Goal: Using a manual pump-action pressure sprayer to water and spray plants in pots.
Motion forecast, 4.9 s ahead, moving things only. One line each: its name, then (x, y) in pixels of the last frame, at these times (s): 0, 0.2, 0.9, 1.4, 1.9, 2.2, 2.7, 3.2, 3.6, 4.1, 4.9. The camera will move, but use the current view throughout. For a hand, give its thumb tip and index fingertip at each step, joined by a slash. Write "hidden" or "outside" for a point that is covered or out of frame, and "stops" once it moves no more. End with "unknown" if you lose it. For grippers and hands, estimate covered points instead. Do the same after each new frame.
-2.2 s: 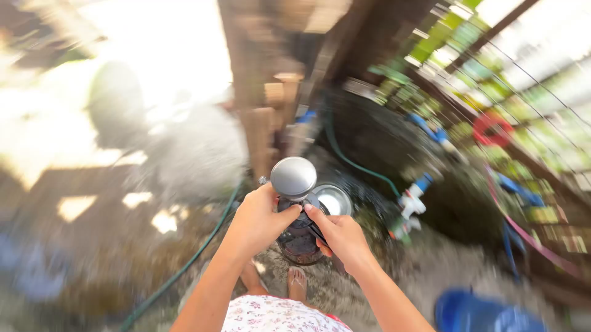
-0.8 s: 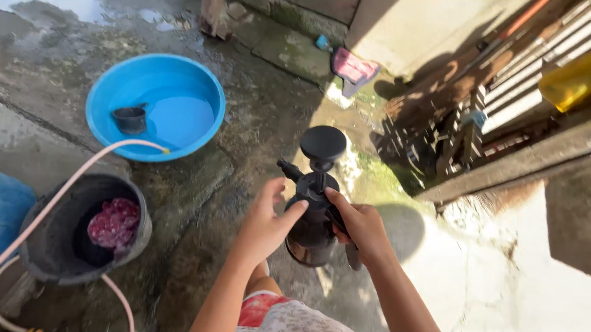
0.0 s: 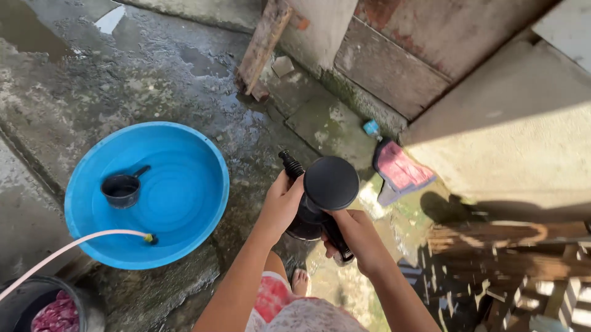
black pump pressure sprayer: (312, 205) (299, 111) outside outside outside outside outside outside outside outside outside
left hand: (303, 173)/(304, 181) (288, 82)/(291, 89) outside outside outside outside outside outside outside outside outside
right hand: (334, 201)/(327, 232) (311, 105)/(309, 127) outside outside outside outside outside outside outside outside outside

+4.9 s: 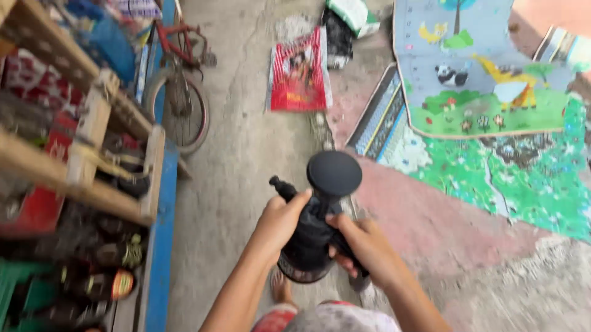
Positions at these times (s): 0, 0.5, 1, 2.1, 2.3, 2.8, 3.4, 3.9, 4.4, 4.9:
black pump pressure sprayer: (312, 226) (258, 32) outside outside outside outside outside outside outside outside
left hand: (307, 190)/(311, 209) (255, 15)/(259, 30) outside outside outside outside outside outside outside outside
right hand: (333, 216)/(335, 251) (269, 21)/(270, 42) outside outside outside outside outside outside outside outside

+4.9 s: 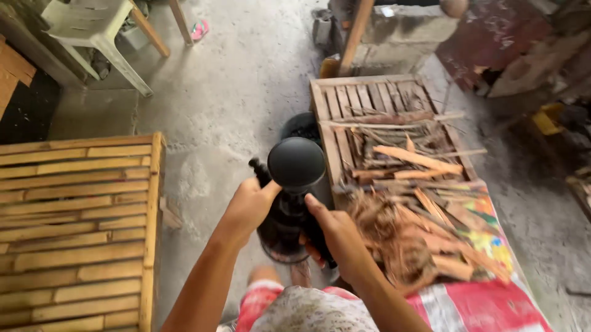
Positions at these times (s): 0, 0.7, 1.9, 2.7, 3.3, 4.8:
black pump pressure sprayer: (289, 205) outside outside outside outside outside
left hand: (283, 177)/(287, 192) outside outside outside outside outside
right hand: (313, 198)/(306, 241) outside outside outside outside outside

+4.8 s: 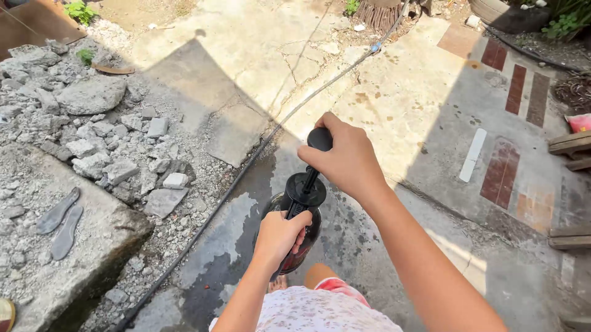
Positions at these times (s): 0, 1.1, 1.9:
black pump pressure sprayer: (297, 205) outside outside
left hand: (308, 218)/(302, 233) outside outside
right hand: (301, 151)/(320, 134) outside outside

